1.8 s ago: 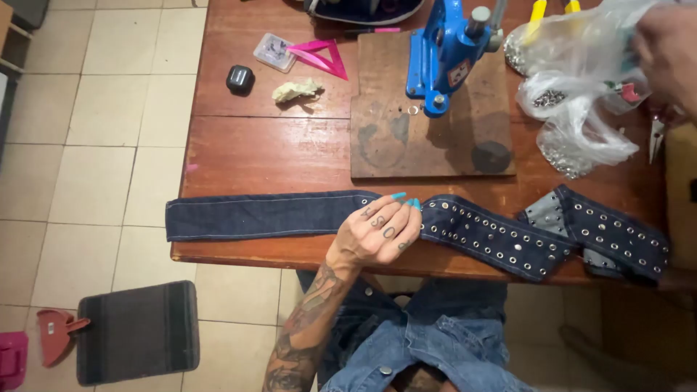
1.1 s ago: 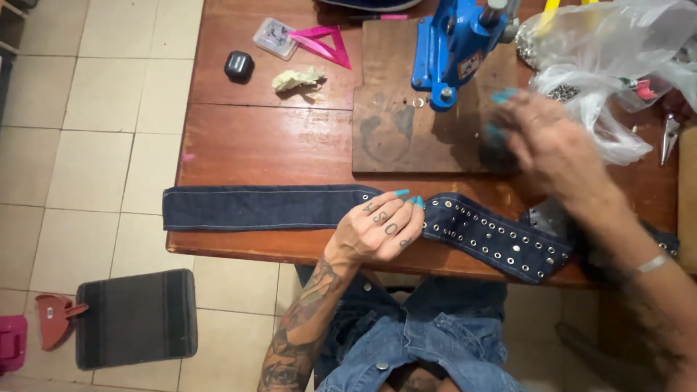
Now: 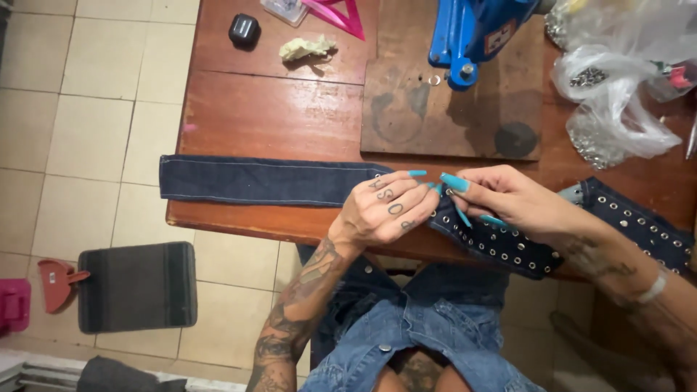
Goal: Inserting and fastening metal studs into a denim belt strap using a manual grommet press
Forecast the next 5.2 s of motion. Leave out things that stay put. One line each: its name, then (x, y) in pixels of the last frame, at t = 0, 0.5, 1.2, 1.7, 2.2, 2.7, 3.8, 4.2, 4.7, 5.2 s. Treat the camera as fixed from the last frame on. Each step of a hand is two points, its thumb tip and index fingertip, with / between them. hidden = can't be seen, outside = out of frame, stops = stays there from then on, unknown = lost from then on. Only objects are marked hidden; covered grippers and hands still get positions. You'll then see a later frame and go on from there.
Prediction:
studded denim belt strap: (446, 213) (451, 230) (449, 234) (453, 231) (446, 225) (445, 233) (440, 236) (437, 234) (429, 234) (413, 233)
left hand: (430, 197)/(433, 195) (434, 204)/(446, 207) (436, 217)/(457, 210) (427, 218)/(451, 209) (419, 214)/(435, 204) (417, 215)/(435, 208) (432, 224)/(447, 214) (433, 227)/(449, 216) (428, 226)/(436, 216) (419, 228)/(423, 224)
right hand: (454, 186)/(463, 215) (463, 192)/(465, 214) (456, 196)/(472, 221) (463, 198)/(474, 224) (461, 201)/(474, 229) (460, 201)/(473, 233) (449, 208)/(466, 236) (446, 211)/(459, 241) (444, 216)/(451, 246) (431, 223)/(432, 251)

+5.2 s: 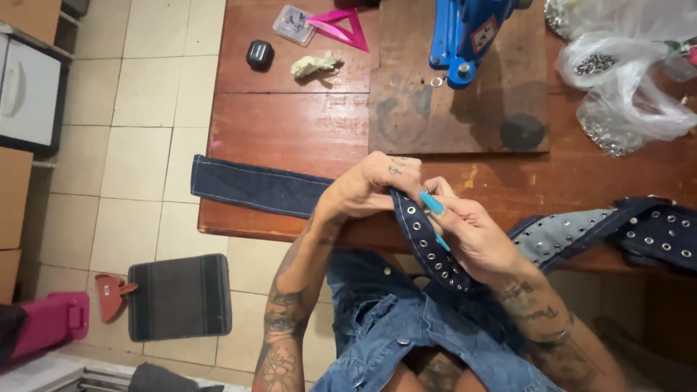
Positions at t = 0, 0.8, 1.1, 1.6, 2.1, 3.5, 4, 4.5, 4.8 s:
studded denim belt strap: (414, 220) (457, 179) (463, 130) (465, 70) (466, 77) (468, 64) (472, 75) (469, 73) (462, 73)
grommet press lever with blue grip: hidden hidden outside outside outside (554, 21) (472, 72) outside outside
left hand: (417, 214)/(423, 210) (441, 183)/(437, 167) (426, 127)/(441, 109) (433, 72)/(442, 58) (420, 85)/(437, 68) (455, 78)/(456, 53) (457, 81)/(460, 55) (441, 112)/(448, 35) (402, 80)/(434, 34)
right hand: (431, 209)/(435, 237) (484, 142)/(451, 138) (477, 112)/(470, 116) (497, 51)/(494, 50) (491, 59)/(498, 58) (647, 76)/(635, 101) (509, 222)/(490, 220) outside (508, 37)/(498, 46)

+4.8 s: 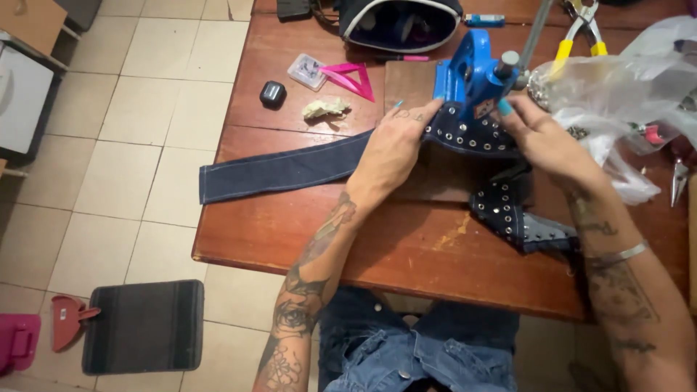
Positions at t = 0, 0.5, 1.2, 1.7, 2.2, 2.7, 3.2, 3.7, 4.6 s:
studded denim belt strap: (463, 133) (467, 134) (468, 250) (473, 296) (455, 309) (463, 306) (418, 256) (410, 248) (408, 245)
small metal press die: hidden hidden (462, 236) (468, 263) (475, 295) (477, 291) (437, 257) (425, 264) hidden
left hand: (409, 133)/(440, 98) (417, 141)/(439, 101) (449, 240)/(448, 234) (458, 273)/(461, 273) (443, 298)/(460, 295) (446, 293)/(466, 288) (417, 286)/(406, 247) (419, 260)/(422, 245) (426, 267)/(416, 265)
right hand: (504, 109)/(494, 113) (493, 127)/(494, 131) (483, 264)/(478, 258) (471, 278)/(484, 276) (483, 303)/(462, 286) (489, 289)/(476, 284) (438, 271)/(442, 248) (418, 283)/(431, 257) (438, 251)/(431, 274)

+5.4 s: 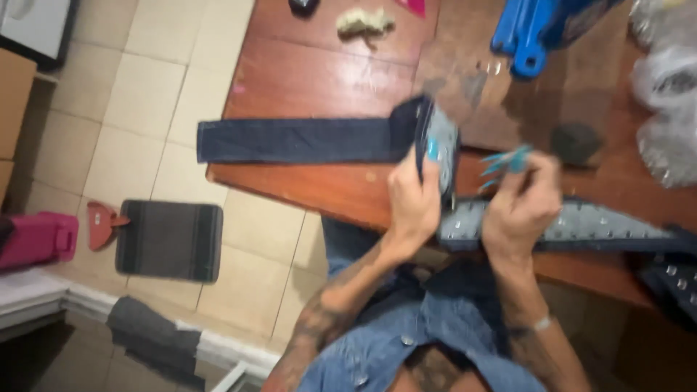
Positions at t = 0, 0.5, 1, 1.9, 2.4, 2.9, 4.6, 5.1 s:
studded denim belt strap: (444, 174) (428, 158) (428, 154) (422, 156) (433, 162) (451, 168) (560, 168) (548, 170)
small metal press die: hidden (449, 168) hidden hidden hidden (531, 42) stops
left hand: (423, 147)/(430, 157) (398, 142)/(397, 161) (399, 155)/(389, 174) (400, 159)/(393, 169) (410, 151)/(402, 165) (423, 148)/(416, 162) (434, 213)/(443, 182) (451, 212)/(452, 187)
right hand: (525, 154)/(521, 147) (445, 178)/(468, 171) (554, 64)/(577, 38) (526, 30)/(545, 34) (516, 35)/(518, 26) (460, 208)/(506, 142) (681, 54)/outside (663, 69)/(679, 63)

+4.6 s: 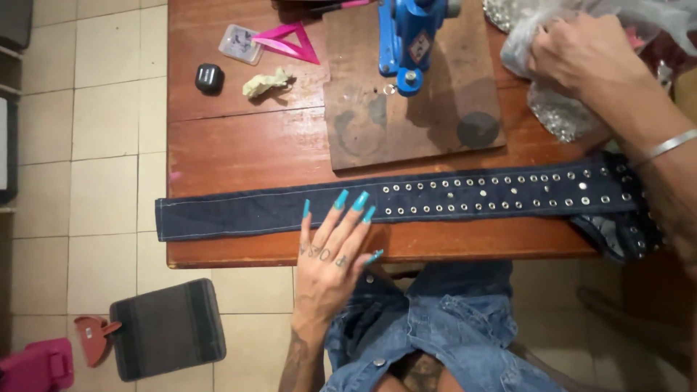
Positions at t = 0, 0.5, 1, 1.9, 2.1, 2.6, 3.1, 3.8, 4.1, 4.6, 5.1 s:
studded denim belt strap: (419, 198) (402, 206) (402, 206) (392, 202) (384, 209) (362, 226) (341, 239) (373, 239) (371, 242) (366, 251) (360, 267)
left hand: (373, 250)/(369, 220) (387, 244)/(378, 222) (423, 232)/(424, 188) (421, 206)/(417, 194) (400, 192)/(415, 194) (392, 198)/(401, 209) (405, 239)/(404, 207) (416, 245)/(412, 234) (405, 247)/(409, 236) (394, 241)/(396, 237) (406, 232)/(396, 237)
right hand: (536, 50)/(560, 62) (534, 61)/(545, 53) (579, 134)/(573, 138) (437, 180)/(428, 194) (439, 183)/(433, 199) (419, 192)/(418, 208) (413, 196)/(419, 206) (415, 215)/(438, 213) (417, 216)/(448, 199) (471, 214)/(474, 214) (422, 227)/(425, 221)

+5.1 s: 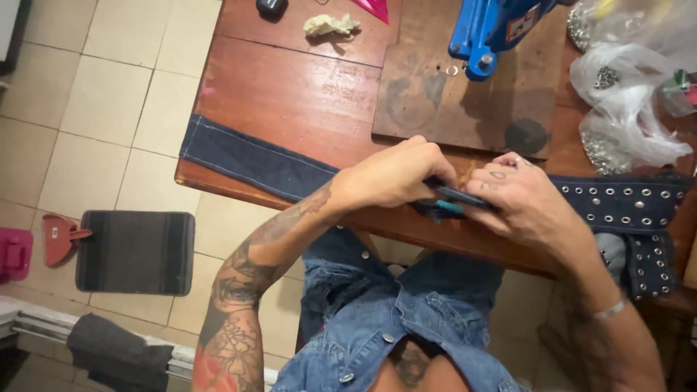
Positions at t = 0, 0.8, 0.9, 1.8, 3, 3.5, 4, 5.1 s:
studded denim belt strap: (455, 198) (465, 211) (469, 217) (470, 149) (467, 173) (465, 176) (448, 177) (449, 205)
left hand: (450, 203)/(439, 205) (444, 199)/(468, 201) (456, 205)/(470, 207) (467, 159)/(461, 140) (439, 175)/(443, 160) (438, 177)/(441, 165) (426, 175)/(432, 161) (428, 184)/(447, 180)
right hand: (460, 206)/(464, 201) (485, 197)/(485, 203) (504, 197)/(492, 209) (482, 149)/(486, 138) (613, 31)/(623, 14) (667, 47)/(689, 55) (610, 131)/(581, 152) (460, 171)/(472, 199)

